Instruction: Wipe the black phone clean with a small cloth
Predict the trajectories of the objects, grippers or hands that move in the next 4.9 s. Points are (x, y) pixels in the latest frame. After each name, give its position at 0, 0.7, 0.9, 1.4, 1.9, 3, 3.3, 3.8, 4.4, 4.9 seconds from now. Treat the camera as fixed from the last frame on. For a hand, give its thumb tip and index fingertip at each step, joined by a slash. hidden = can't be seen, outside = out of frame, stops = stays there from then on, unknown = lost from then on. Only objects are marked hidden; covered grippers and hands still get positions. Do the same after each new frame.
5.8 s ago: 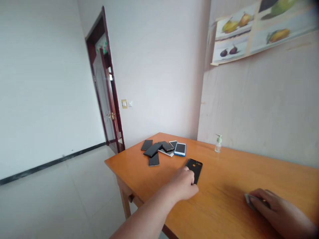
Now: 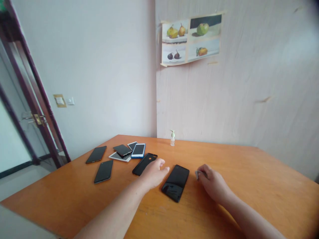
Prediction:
small gray cloth: (197, 175) (201, 172) (200, 174) (195, 171) (180, 174) (181, 175) (197, 168) (197, 171) (185, 178) (188, 175)
left hand: (168, 168)/(165, 163) (175, 176)/(169, 166) (173, 175)/(169, 167) (170, 172)/(170, 167) (175, 173)/(175, 184) (179, 183)/(182, 189) (179, 190)/(173, 171) (181, 205)/(177, 172) (175, 200)/(171, 176) (175, 200)/(172, 172)
right hand: (199, 174)/(199, 178) (199, 169)/(200, 173) (198, 173)/(200, 175) (195, 171)/(193, 171) (184, 175)/(182, 181) (181, 178)/(180, 179) (197, 166)/(197, 167) (196, 172)/(195, 171) (190, 182)/(184, 179) (187, 185)/(184, 176)

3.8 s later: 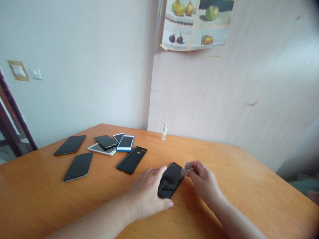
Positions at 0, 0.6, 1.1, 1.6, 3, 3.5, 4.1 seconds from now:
small gray cloth: (188, 168) (176, 175) (179, 172) (173, 174) (163, 180) (161, 190) (178, 182)
left hand: (170, 205)/(168, 169) (164, 200)/(162, 173) (164, 199)/(162, 169) (164, 200)/(164, 169) (167, 200)/(161, 159) (167, 203)/(163, 162) (165, 204)/(165, 166)
right hand: (187, 169)/(186, 168) (180, 180)/(175, 176) (177, 183)/(174, 173) (175, 183)/(171, 173) (167, 190)/(162, 179) (170, 204)/(161, 189) (185, 194)/(177, 183)

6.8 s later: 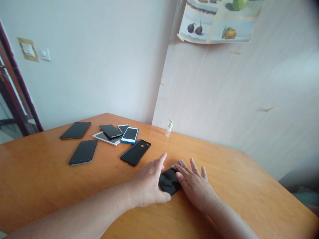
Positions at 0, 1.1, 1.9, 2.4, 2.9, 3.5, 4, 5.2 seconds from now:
black phone with white back sticker: (172, 180) (175, 176) (174, 179) (174, 178) (175, 177) (177, 177) (181, 173) (182, 172)
small gray cloth: (176, 166) (164, 174) (184, 168) (184, 176) (185, 176) (195, 171) (197, 165) (174, 170)
left hand: (167, 199)/(166, 154) (167, 196)/(167, 155) (168, 200)/(166, 154) (167, 198)/(168, 162) (166, 194)/(171, 171) (168, 192)/(170, 172) (174, 181)/(172, 183) (169, 179)/(167, 184)
right hand: (177, 174)/(175, 165) (168, 187)/(161, 172) (183, 177)/(181, 167) (188, 189)/(182, 176) (193, 186)/(183, 177) (199, 172)/(196, 174) (198, 163)/(193, 164) (182, 177)/(173, 175)

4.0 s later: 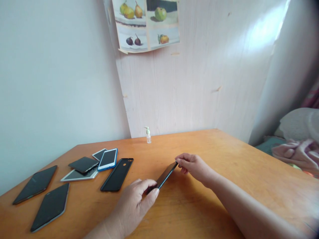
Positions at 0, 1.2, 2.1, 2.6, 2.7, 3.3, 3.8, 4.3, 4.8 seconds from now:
black phone with white back sticker: (165, 177) (165, 175) (163, 181) (161, 180) (161, 180) (158, 184) (159, 186) stops
small gray cloth: (179, 161) (155, 178) (173, 162) (175, 162) (174, 164) (168, 171) stops
left hand: (158, 189)/(159, 191) (154, 189)/(154, 195) (155, 189)/(154, 196) (152, 183)/(153, 182) (151, 184)/(153, 180) (148, 189)/(149, 191) (149, 189)/(149, 194) (162, 208)/(152, 192) (159, 208)/(153, 177)
right hand: (178, 160)/(176, 162) (163, 182)/(157, 184) (175, 163)/(170, 163) (178, 161)/(176, 166) (177, 164)/(174, 167) (172, 174)/(167, 173) (172, 177)/(167, 173) (171, 178)/(168, 172) (169, 184)/(164, 174)

